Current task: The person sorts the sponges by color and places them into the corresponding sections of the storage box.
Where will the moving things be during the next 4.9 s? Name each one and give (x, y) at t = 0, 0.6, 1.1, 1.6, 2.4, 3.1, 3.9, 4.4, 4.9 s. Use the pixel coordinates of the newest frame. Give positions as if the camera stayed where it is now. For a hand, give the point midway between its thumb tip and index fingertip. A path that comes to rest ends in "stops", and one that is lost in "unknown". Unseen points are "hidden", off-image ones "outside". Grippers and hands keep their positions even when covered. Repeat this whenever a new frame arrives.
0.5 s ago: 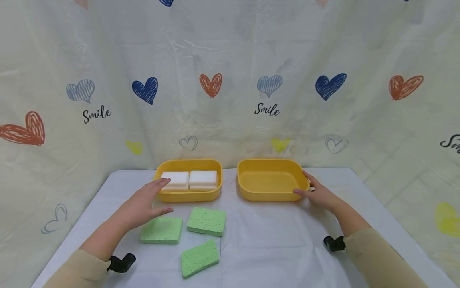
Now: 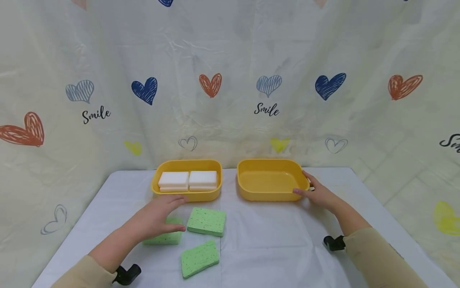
green sponge: (206, 221) (206, 221) (206, 221) (206, 222) (211, 210) (237, 188) (259, 174) (259, 179) (257, 181)
left hand: (192, 215) (205, 220) (205, 222) (205, 222) (209, 213) (233, 191) (258, 177) (258, 181) (256, 182)

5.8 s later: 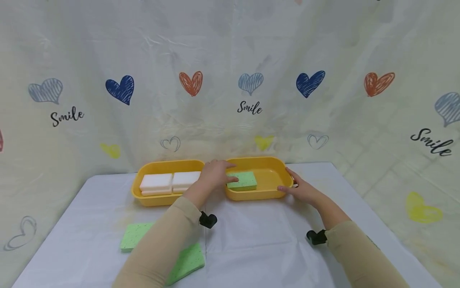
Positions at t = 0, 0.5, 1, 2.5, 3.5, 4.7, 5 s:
green sponge: (135, 236) (135, 236) (135, 236) (141, 237) (144, 230) (210, 192) (236, 183)
left hand: (243, 173) (232, 176) (203, 190) (143, 239) (145, 233) (209, 196) (234, 186)

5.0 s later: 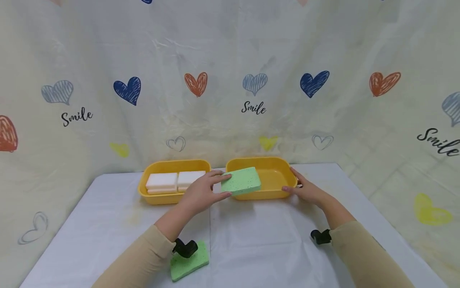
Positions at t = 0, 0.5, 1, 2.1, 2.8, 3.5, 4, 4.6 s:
green sponge: (240, 182) (265, 172) (277, 174) (275, 179) stops
left hand: (238, 186) (264, 175) (276, 176) (275, 178) (266, 174) (231, 192) (206, 216) (195, 256)

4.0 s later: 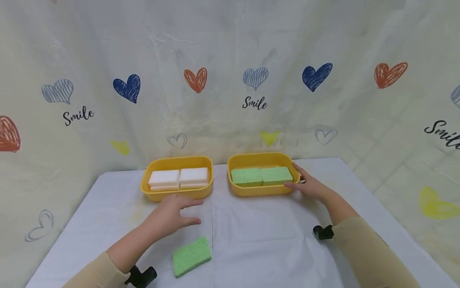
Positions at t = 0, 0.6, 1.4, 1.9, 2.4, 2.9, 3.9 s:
green sponge: (192, 256) (190, 257) (192, 255) (194, 244) (208, 221) (231, 189) (261, 169)
left hand: (208, 213) (197, 253) (200, 261) (202, 248) (215, 225) (238, 193) (268, 172)

